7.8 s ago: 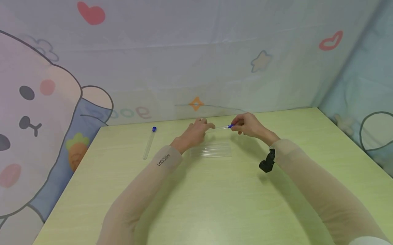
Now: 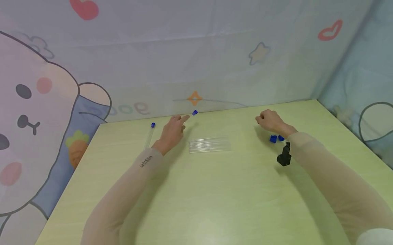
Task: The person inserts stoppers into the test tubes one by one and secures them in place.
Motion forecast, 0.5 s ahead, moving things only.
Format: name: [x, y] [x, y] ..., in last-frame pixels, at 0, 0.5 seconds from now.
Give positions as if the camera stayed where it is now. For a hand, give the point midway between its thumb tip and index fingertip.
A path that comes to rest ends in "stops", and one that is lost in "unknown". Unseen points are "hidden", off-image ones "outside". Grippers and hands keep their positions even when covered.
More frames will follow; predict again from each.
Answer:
clear test tube: [185, 122] [174, 123]
blue stopper: [195, 112] [182, 113]
left hand: [186, 122] [176, 123]

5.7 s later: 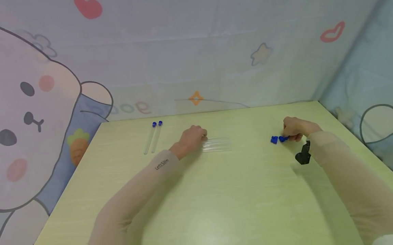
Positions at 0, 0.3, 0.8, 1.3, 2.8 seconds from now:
clear test tube: [210, 140] [210, 139] [212, 138] [212, 136] [210, 121]
blue stopper: [286, 137] [286, 137] [286, 138] [286, 137] [258, 110]
left hand: [204, 138] [206, 139] [209, 138] [208, 135] [203, 123]
right hand: [278, 134] [278, 134] [278, 134] [278, 135] [254, 112]

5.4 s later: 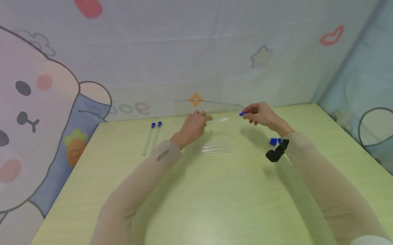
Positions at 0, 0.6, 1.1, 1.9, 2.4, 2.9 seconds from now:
blue stopper: [241, 114] [238, 114] [235, 115] [233, 116] stops
right hand: [239, 116] [236, 117] [233, 117] [231, 118] stops

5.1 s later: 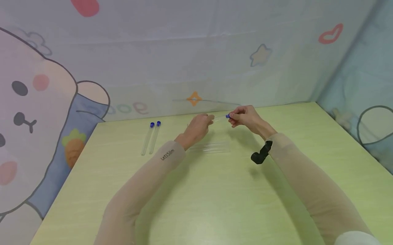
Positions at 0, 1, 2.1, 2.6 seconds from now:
clear test tube: [214, 120] [213, 123] [184, 124] [173, 127]
blue stopper: [228, 116] [227, 117] [195, 114] [180, 117]
left hand: [211, 123] [212, 123] [186, 123] [174, 126]
right hand: [226, 117] [227, 117] [254, 117] [266, 127]

